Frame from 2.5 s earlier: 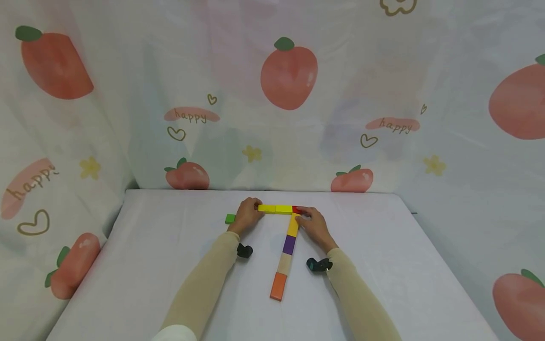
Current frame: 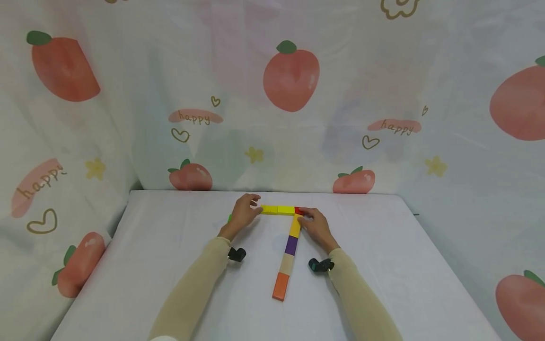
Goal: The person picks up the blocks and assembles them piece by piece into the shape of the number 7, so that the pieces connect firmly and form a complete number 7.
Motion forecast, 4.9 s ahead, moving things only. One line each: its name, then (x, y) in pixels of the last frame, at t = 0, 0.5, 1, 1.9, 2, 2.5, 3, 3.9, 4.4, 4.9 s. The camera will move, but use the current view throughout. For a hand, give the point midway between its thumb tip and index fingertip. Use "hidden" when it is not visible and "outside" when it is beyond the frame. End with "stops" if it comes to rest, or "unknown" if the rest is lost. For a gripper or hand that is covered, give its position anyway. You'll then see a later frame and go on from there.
green cube block: (230, 219) (230, 219) (230, 219) (230, 219) (230, 219) (234, 219) (235, 219) (242, 214) (248, 211) (251, 209)
left hand: (271, 203) (265, 202) (255, 203) (243, 212) (242, 213) (243, 219) (244, 218) (251, 214) (257, 211) (261, 209)

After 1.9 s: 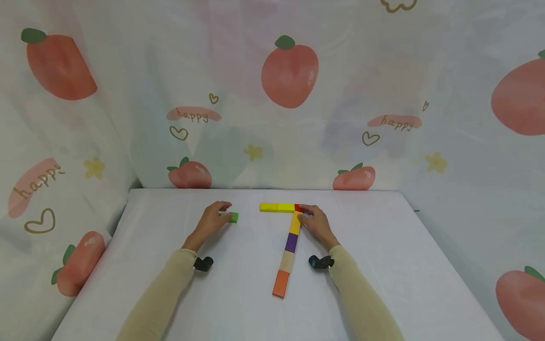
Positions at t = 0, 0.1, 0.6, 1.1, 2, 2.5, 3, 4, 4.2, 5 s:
green cube block: (233, 217) (233, 217) (234, 218) (235, 217) (241, 212) (247, 209) (251, 206) (255, 207) stops
left hand: (242, 210) (241, 211) (243, 217) (244, 216) (251, 212) (257, 209) (261, 207) (265, 206) stops

